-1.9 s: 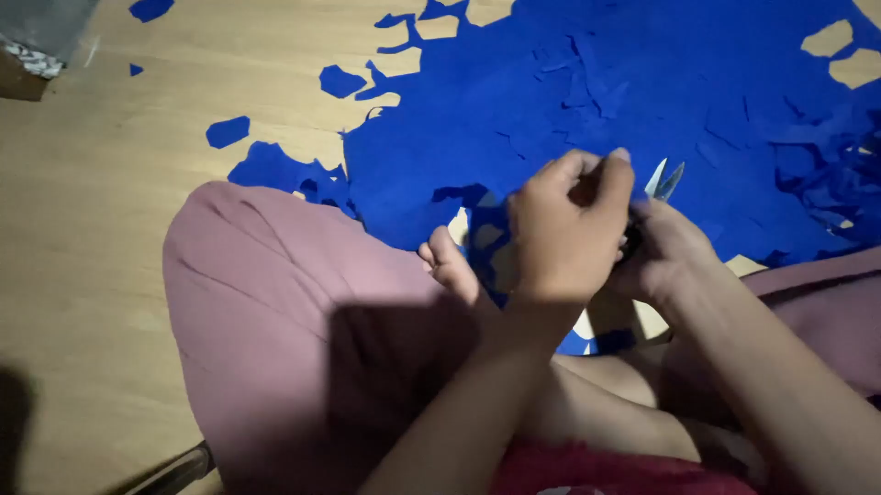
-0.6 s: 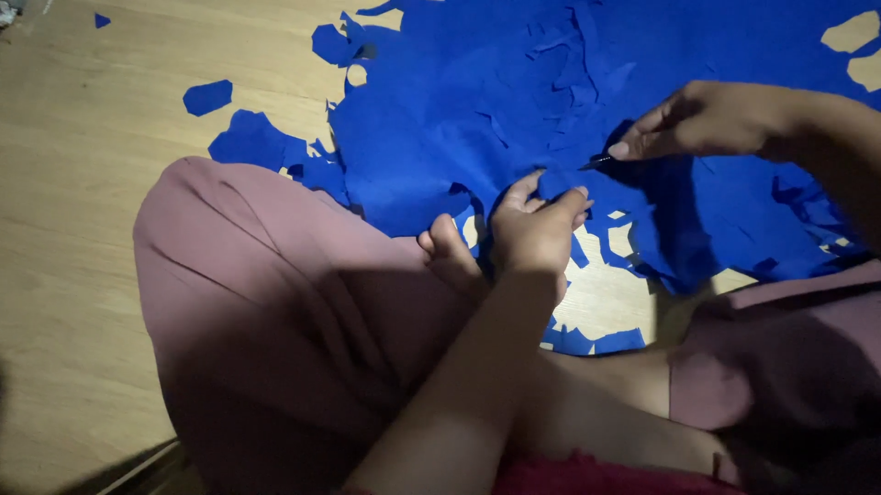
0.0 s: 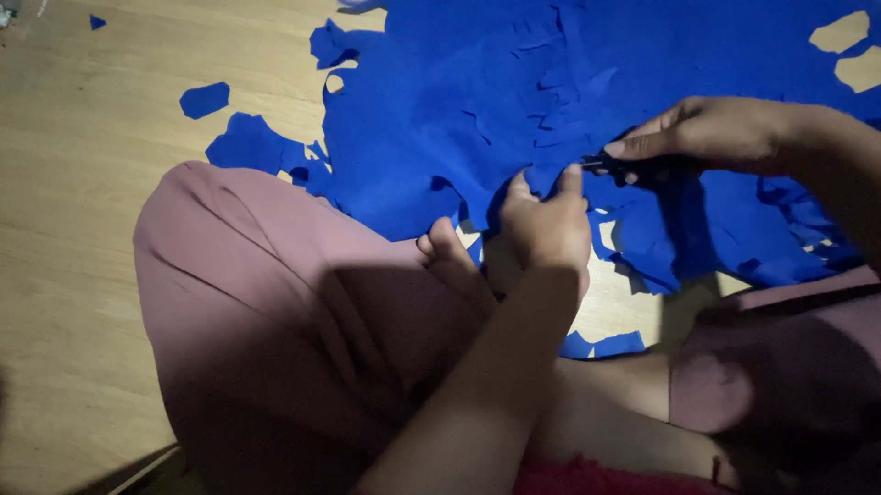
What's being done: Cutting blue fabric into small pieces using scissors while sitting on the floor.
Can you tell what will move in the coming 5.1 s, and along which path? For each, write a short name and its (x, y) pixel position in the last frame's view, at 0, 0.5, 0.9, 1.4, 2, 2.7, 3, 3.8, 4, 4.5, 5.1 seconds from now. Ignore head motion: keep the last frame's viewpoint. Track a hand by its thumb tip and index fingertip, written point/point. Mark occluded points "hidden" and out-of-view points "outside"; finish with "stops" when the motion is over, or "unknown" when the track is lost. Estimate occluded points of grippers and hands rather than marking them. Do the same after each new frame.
black thread snips: (630, 165) (655, 138) (640, 120) (624, 125) (608, 132) (597, 148) (593, 153) (574, 147) (643, 143) (637, 196) (635, 212)
large blue fabric sheet: (606, 110) (618, 83) (614, 78) (610, 85) (605, 83) (605, 81) (601, 82) (595, 79) (608, 77) stops
small blue fabric piece: hidden hidden hidden hidden hidden hidden hidden (562, 169) (569, 165) (571, 136) (579, 145)
left hand: (572, 165)/(554, 167) (595, 133)/(575, 112) (600, 135)/(556, 99) (598, 149)/(555, 110) (591, 158)/(549, 111) (591, 158)/(573, 134) (594, 164)/(569, 148) (600, 184)/(555, 136) (604, 180)/(566, 138) (583, 156)/(572, 166) (593, 171)/(571, 173)
right hand: (611, 152)/(623, 185) (625, 120)/(628, 164) (629, 108)/(610, 141) (618, 121)/(605, 139) (607, 134)/(590, 138) (574, 131)/(570, 157) (570, 139)/(568, 161) (569, 142)/(559, 160) (680, 77)/(607, 126) (655, 149)/(614, 184) (622, 182)/(597, 179)

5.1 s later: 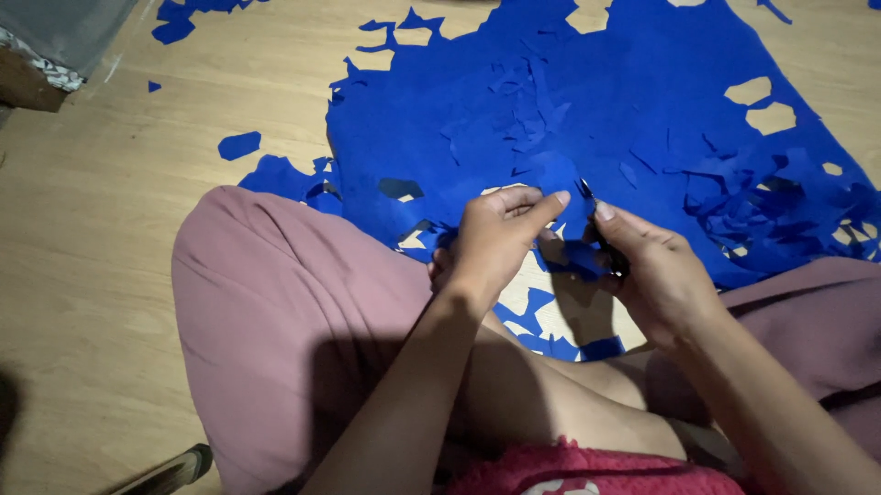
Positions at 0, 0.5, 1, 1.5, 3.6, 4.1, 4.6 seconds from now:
black thread snips: (603, 230) (600, 231) (599, 231) (620, 222) hidden hidden hidden
small blue fabric piece: (555, 176) (559, 184) (565, 189) (571, 194) hidden hidden hidden
left hand: (566, 196)/(551, 200) (571, 204)/(553, 206) (569, 208)/(559, 213) (575, 214)/(564, 222) (555, 275)/(600, 272) (556, 279)/(602, 249) (547, 230)/(566, 181)
right hand: (589, 204)/(571, 204) (592, 209)/(580, 209) (585, 210)/(574, 201) (622, 195)/(602, 197) unknown

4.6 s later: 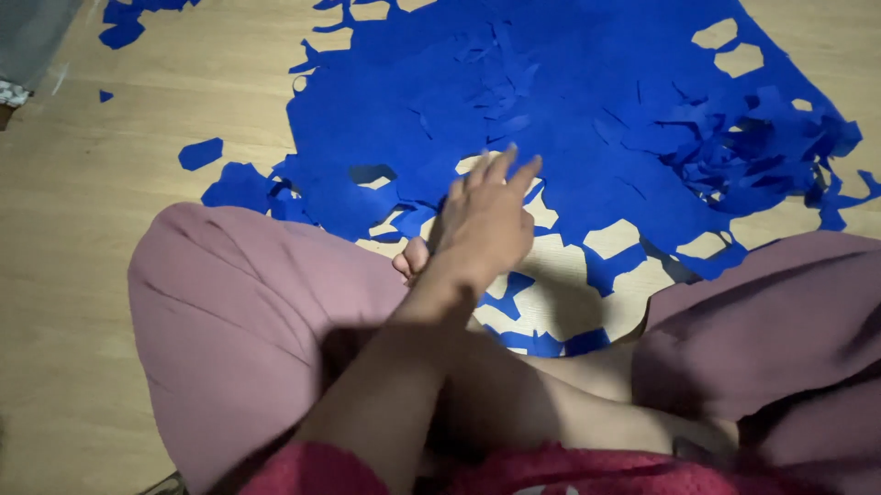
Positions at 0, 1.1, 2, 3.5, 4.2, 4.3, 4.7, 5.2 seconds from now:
black thread snips: hidden (642, 225) (533, 249) (508, 223) (502, 225) (501, 225) (501, 226) (504, 216)
large blue fabric sheet: (541, 94) (552, 107) (548, 116) stops
left hand: (523, 213)/(538, 162) (434, 220)/(422, 167) (460, 199)/(442, 202) (472, 196)/(425, 180) (479, 197)/(429, 180) (480, 196)/(432, 178) (489, 196)/(446, 177) (479, 202)/(428, 174)
right hand: outside/(715, 63) (627, 235)/(627, 209) (531, 222)/(510, 253) (505, 209)/(493, 212) (504, 209)/(493, 218) (504, 213)/(494, 221) (504, 206)/(494, 218) (504, 196)/(500, 216)

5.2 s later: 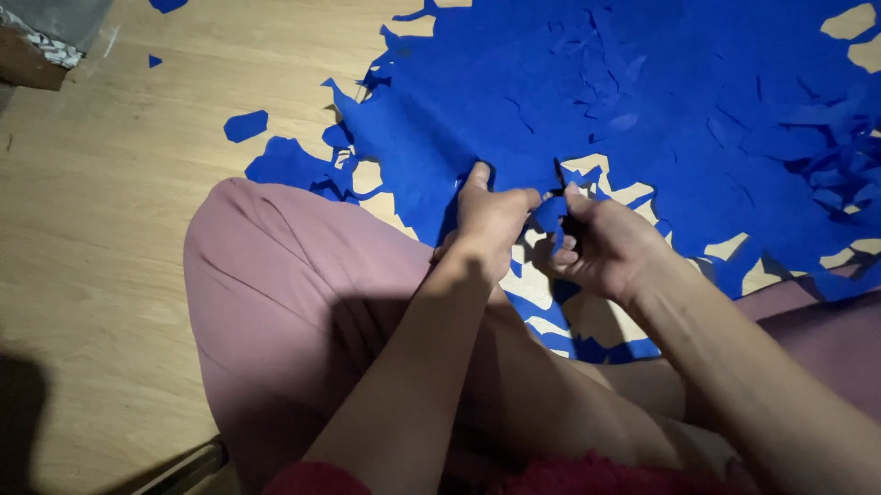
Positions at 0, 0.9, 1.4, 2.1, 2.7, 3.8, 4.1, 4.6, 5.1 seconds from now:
black thread snips: (569, 210) (580, 195) (600, 209) (564, 174) (553, 174) (563, 169) (563, 173) (556, 176) (555, 196)
large blue fabric sheet: (636, 107) (635, 110) (632, 108) (628, 106) (623, 108) (621, 105) (619, 107) (615, 105) (618, 111)
left hand: (545, 194)/(486, 159) (538, 198)/(489, 168) (530, 186)/(505, 157) (525, 192)/(515, 175) (524, 194)/(511, 177) (522, 186)/(494, 149) (526, 189)/(507, 152) (530, 187)/(529, 156) (524, 167)/(500, 154)
right hand: (570, 189)/(564, 211) (567, 171)/(564, 193) (582, 178)/(584, 229) (569, 171)/(558, 188) (558, 175)/(543, 189) (565, 168)/(554, 198) (567, 174)/(548, 183) (554, 172)/(536, 194) (557, 182)/(541, 199)

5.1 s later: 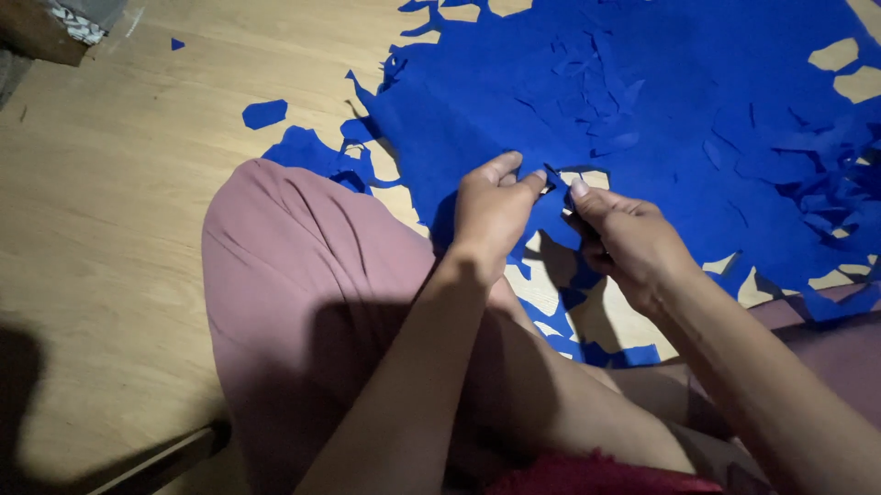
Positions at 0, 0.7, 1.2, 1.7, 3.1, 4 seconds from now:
black thread snips: (569, 199) (572, 186) (565, 179) (567, 209) (613, 219) (610, 179)
left hand: (540, 170)/(516, 157) (539, 180)/(513, 158) (546, 178)/(515, 156) (531, 157)/(507, 161) (493, 180)/(479, 177) (540, 159)/(501, 177)
right hand: (572, 186)/(555, 203) (571, 174)/(560, 202) (562, 177)/(546, 188) (561, 185)/(546, 201) (598, 169)/(591, 214) (563, 169)/(587, 190)

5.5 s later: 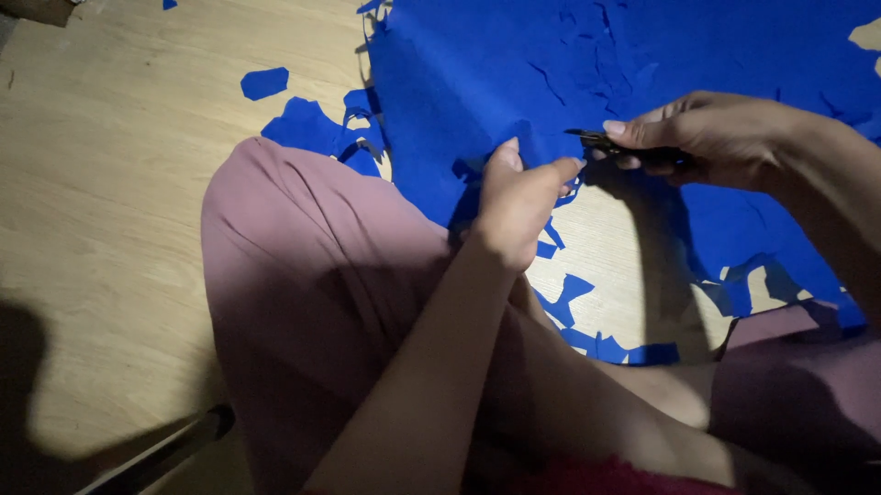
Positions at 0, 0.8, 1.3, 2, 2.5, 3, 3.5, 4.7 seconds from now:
black thread snips: (630, 148) (613, 127) (578, 122) (566, 126) (553, 127) (567, 119) (556, 124) (618, 131)
large blue fabric sheet: (647, 89) (628, 88) (609, 77) (607, 77) (609, 80) (609, 75) (605, 79) (636, 74)
small blue fabric piece: hidden hidden hidden hidden hidden hidden (534, 149) (559, 170)
left hand: (577, 161)/(563, 142) (565, 147)/(554, 134) (545, 140)/(531, 134) (553, 147)/(545, 145) (558, 143)/(538, 133) (551, 143)/(531, 137) (553, 149)/(541, 137) (584, 171)/(544, 144)
right hand: (603, 135)/(614, 159) (595, 118)/(614, 147) (572, 119)/(585, 146) (562, 122)/(577, 144) (537, 127)/(538, 153) (558, 111)/(560, 143) (547, 121)/(542, 142) (606, 132)/(605, 169)

